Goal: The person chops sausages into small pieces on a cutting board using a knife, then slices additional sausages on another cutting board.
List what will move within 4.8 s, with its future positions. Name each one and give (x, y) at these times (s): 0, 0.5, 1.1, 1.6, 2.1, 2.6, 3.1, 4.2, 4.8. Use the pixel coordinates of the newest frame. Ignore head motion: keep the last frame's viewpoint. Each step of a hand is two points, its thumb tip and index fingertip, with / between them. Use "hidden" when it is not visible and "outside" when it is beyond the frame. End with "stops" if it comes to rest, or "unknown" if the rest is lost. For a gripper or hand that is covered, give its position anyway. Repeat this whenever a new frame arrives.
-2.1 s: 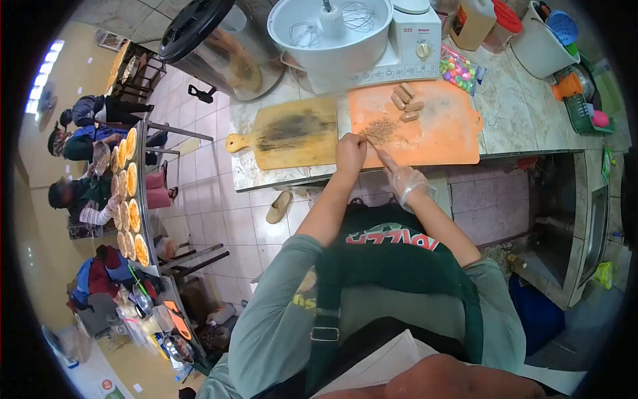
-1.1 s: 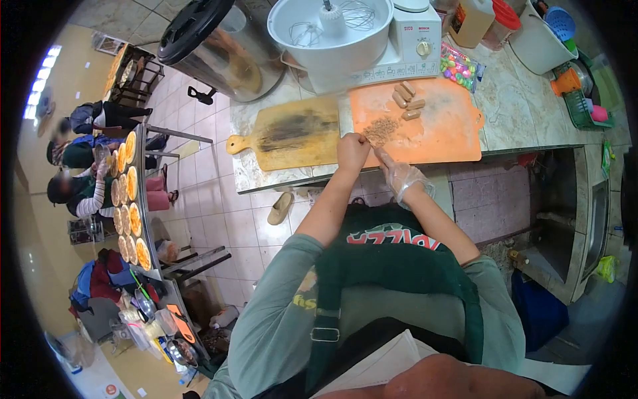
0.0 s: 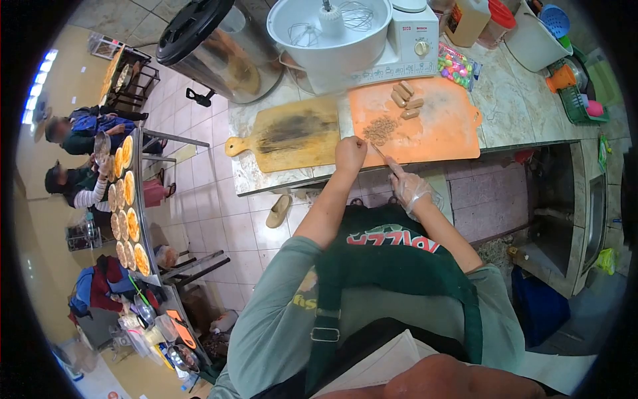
red-handled knife: (388, 161) (387, 162) (430, 150) (459, 135) (459, 123) (463, 137) (455, 121) (451, 118) (462, 130)
short sausage piece: (410, 114) (410, 114) (410, 114) (430, 113) (438, 110) stops
left hand: (365, 142)/(361, 143) (363, 142)/(362, 143) (400, 124)/(401, 119) (443, 114)/(435, 116) (445, 113)/(437, 112) (443, 114)/(438, 114) stops
right hand: (393, 178)/(390, 158) (393, 181)/(391, 162) (429, 163)/(436, 145) (460, 149)/(463, 131) (462, 135)/(461, 118) (468, 151)/(465, 134) (460, 134)/(457, 117) (456, 131)/(454, 115) (467, 148)/(466, 128)

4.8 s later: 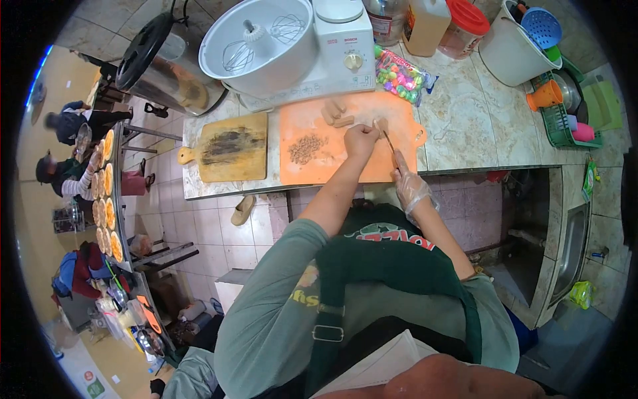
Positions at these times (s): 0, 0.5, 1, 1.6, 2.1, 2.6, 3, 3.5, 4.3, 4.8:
red-handled knife: (394, 153) (383, 139) (390, 156) (392, 155) (382, 144) (391, 160) (379, 143) (389, 160) (391, 167) (392, 172)
left hand: (376, 132)/(372, 136) (377, 133)/(373, 135) (380, 128)/(370, 125) (372, 132)/(365, 133) (373, 137)/(367, 138) (371, 135)/(368, 137) (373, 136)/(368, 138) (372, 136)/(367, 137) (375, 134)/(369, 134) (382, 130)/(386, 129)
right hand: (397, 172)/(400, 150) (386, 155)/(385, 134) (395, 178)/(395, 155) (394, 173)/(397, 153) (383, 161)/(386, 140) (392, 184)/(395, 162) (380, 161)/(381, 141) (392, 182)/(394, 159) (394, 192)/(396, 168) (396, 193)/(395, 170)

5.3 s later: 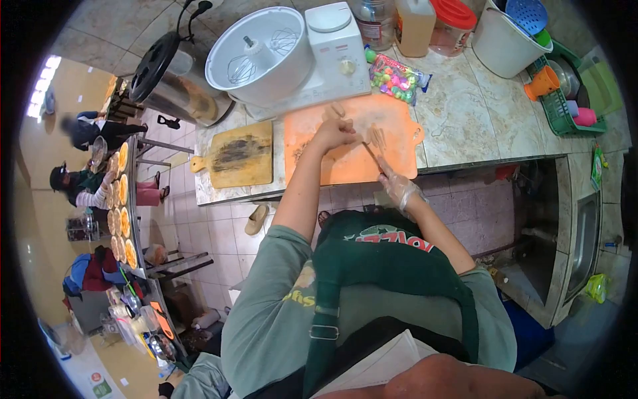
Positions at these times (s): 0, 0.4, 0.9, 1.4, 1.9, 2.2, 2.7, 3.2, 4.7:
red-handled knife: (377, 163) (379, 158) (379, 159) (375, 154) (379, 163) (380, 166) (375, 156) (377, 159) (418, 157)
left hand: (356, 136)/(351, 132) (358, 147)/(352, 138) (365, 145)/(359, 143) (364, 146)/(359, 145) (361, 147)/(350, 143) stops
right hand: (381, 176)/(379, 156) (385, 180)/(385, 159) (384, 180)/(385, 157) (379, 173)/(378, 152) (384, 180)/(383, 157) (385, 186)/(384, 164) (381, 176)/(380, 155) (382, 176)/(380, 158) (421, 172)/(422, 154)

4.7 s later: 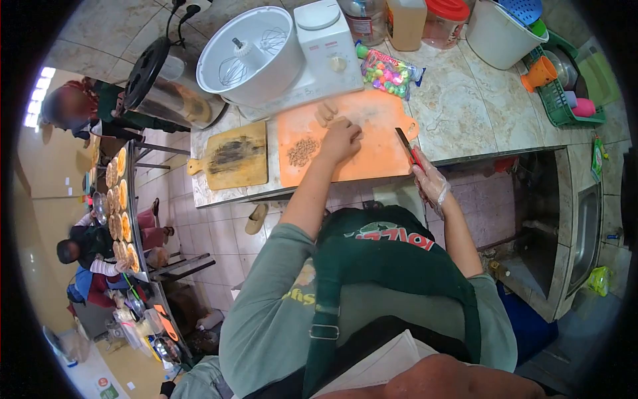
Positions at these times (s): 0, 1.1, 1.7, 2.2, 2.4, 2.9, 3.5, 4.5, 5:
red-handled knife: (412, 153) (391, 151) (378, 143) (371, 145) (371, 147) (372, 152) (371, 154) (371, 165) (371, 166)
left hand: (356, 142)/(354, 134) (341, 150)/(339, 143) (358, 148)/(346, 125) (352, 149)/(345, 131) (354, 150)/(350, 135) (359, 146)/(356, 133) (360, 144)/(359, 135) (355, 145)/(354, 137) (354, 143)/(354, 137)
right hand: (416, 168)/(416, 149) (397, 169)/(397, 148) (385, 160)/(384, 138) (378, 162)/(376, 141) (378, 164)/(374, 144) (379, 171)/(379, 150) (373, 173)/(376, 152) (372, 183)/(375, 162) (372, 187)/(375, 165)

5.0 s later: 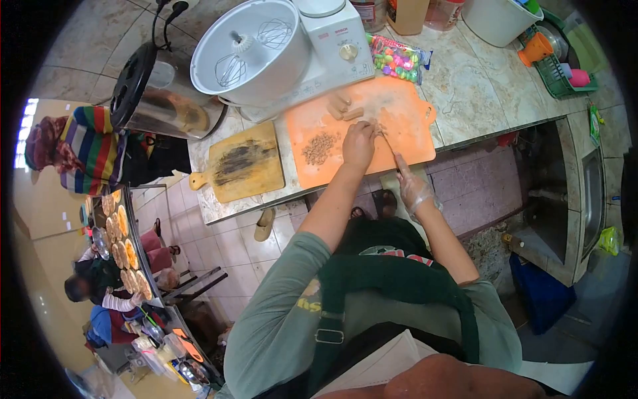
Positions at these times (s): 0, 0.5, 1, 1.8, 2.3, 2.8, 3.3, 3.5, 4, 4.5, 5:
red-handled knife: (395, 156) (384, 143) (389, 154) (390, 155) (385, 152) (379, 147) (385, 155) (377, 151) (384, 160) (376, 151) (382, 160)
left hand: (375, 133)/(374, 127) (373, 134)/(373, 130) (369, 137)/(373, 122) (370, 137)/(369, 135) (368, 137)/(369, 135) (368, 137)/(367, 137) (366, 139)/(365, 137) (364, 139)/(364, 138) stops
right hand: (398, 176)/(399, 154) (387, 163)/(387, 139) (393, 170)/(393, 147) (394, 175)/(394, 151) (390, 173)/(389, 150) (384, 164)/(383, 142) (390, 176)/(390, 153) (386, 171)/(383, 147) (393, 181)/(389, 159) (384, 169)/(381, 148) (389, 181)/(386, 159)

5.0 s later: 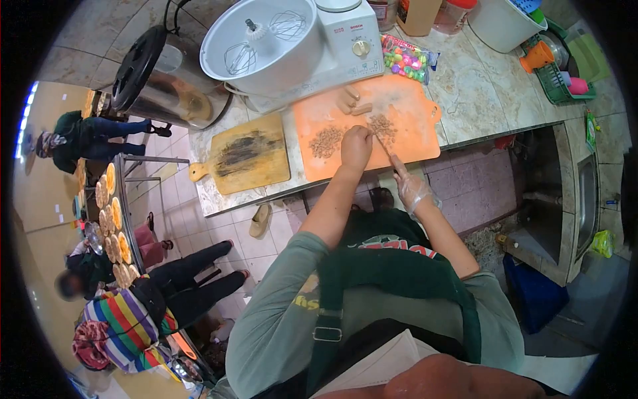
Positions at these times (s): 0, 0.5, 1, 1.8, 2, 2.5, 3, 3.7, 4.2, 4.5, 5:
red-handled knife: (390, 156) (379, 140) (383, 151) (382, 150) (379, 146) (382, 149) (390, 157) (386, 138) (387, 138) (414, 133) (435, 123)
left hand: (370, 134)/(369, 134) (370, 135)/(369, 136) (368, 137)/(366, 139) (368, 136)/(366, 137) (368, 137)/(366, 137) (368, 136)/(366, 137) (364, 133)/(365, 130) (386, 155)/(379, 129) (393, 153)/(383, 126) (373, 135)/(356, 115) (404, 130)/(402, 126)
right hand: (396, 177)/(394, 155) (387, 161)/(384, 139) (392, 171)/(389, 148) (389, 169)/(386, 148) (386, 166)/(384, 145) (390, 168)/(387, 148) (397, 173)/(395, 151) (399, 162)/(397, 136) (406, 162)/(404, 137) (428, 160)/(429, 137) (441, 148)/(446, 125)

